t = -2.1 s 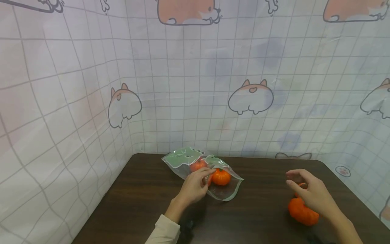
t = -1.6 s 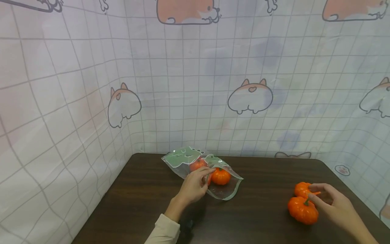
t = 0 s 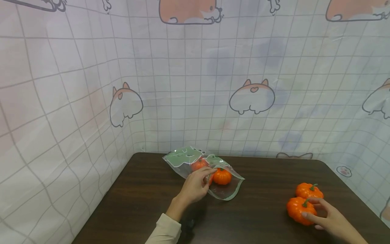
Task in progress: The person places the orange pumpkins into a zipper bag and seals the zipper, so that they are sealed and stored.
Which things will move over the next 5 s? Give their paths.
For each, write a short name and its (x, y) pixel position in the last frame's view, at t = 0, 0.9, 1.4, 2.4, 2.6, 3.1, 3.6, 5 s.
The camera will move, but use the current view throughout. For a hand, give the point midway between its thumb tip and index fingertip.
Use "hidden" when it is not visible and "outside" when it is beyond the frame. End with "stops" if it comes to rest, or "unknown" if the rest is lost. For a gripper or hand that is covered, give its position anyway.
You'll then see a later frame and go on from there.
small orange pumpkin: (302, 211) (295, 201) (286, 191) (257, 178) (252, 177) (241, 183) (235, 187) (230, 194)
right hand: (302, 201) (294, 194) (285, 184) (258, 171) (252, 171) (242, 176) (236, 180) (230, 187)

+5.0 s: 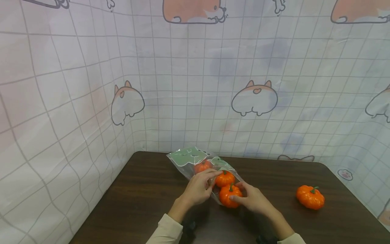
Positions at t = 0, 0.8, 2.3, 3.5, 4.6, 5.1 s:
small orange pumpkin: (231, 196) (227, 194) (223, 192) (220, 183) stops
right hand: (230, 189) (229, 190) (227, 196) (223, 192) (241, 179) (266, 167)

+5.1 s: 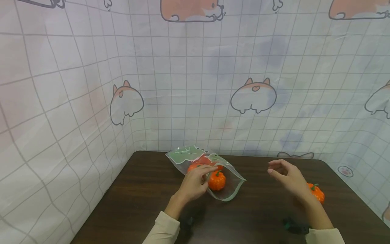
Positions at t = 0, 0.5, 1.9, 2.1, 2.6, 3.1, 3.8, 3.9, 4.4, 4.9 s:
small orange pumpkin: (313, 194) (313, 194) (310, 194) (310, 194) (310, 194) (310, 194) (305, 192) (304, 191) (294, 182) (282, 180)
right hand: (265, 165) (297, 164) (311, 185) (310, 186) (310, 188) (310, 188) (304, 185) (303, 184) (293, 177) (280, 174)

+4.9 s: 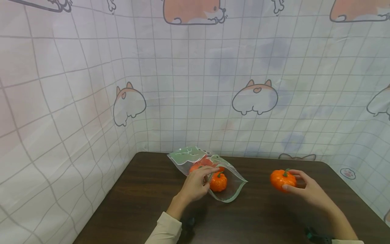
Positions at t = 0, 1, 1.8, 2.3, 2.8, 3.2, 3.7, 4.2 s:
small orange pumpkin: (283, 181) (264, 182) (251, 186) (241, 190) (234, 195) (232, 194) (228, 193) (224, 191)
right hand: (282, 176) (264, 177) (251, 181) (241, 185) (233, 189) (230, 189) (226, 188) (223, 187)

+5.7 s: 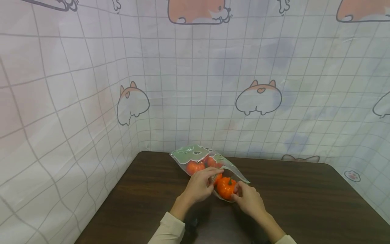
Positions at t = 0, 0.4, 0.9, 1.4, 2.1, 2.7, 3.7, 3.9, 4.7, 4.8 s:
small orange pumpkin: (216, 178) (208, 171) (206, 170) (207, 170) (210, 174) (215, 173) (219, 172) stops
small orange pumpkin: (227, 188) (225, 185) (224, 183) (227, 183) (229, 181) (233, 178) stops
small orange pumpkin: (196, 167) (194, 167) (192, 167) (191, 168) (194, 172) (199, 175) (203, 177) stops
left hand: (217, 175) (219, 176) (220, 176) (222, 179) (230, 185) (225, 191) (227, 194) (227, 193) (226, 190) (226, 190)
right hand: (231, 192) (228, 190) (227, 188) (233, 183) (241, 173) (248, 169) (247, 177) (243, 186) (237, 194) (238, 192)

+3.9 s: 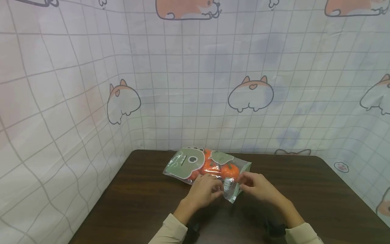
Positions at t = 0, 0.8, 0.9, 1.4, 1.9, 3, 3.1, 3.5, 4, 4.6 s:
small orange pumpkin: (229, 173) (229, 172) (229, 173) (230, 172) (230, 172) (232, 175) (233, 176) (234, 178) stops
small orange pumpkin: (208, 155) (208, 156) (208, 156) (208, 155) (208, 156) (210, 158) (211, 159) (213, 159) stops
left hand: (221, 189) (220, 186) (219, 186) (223, 185) (223, 185) (220, 179) (218, 178) (215, 176) (213, 173) (209, 171)
right hand: (236, 182) (230, 190) (231, 188) (232, 185) (233, 185) (238, 185) (240, 185) (243, 184) (246, 184) (249, 183)

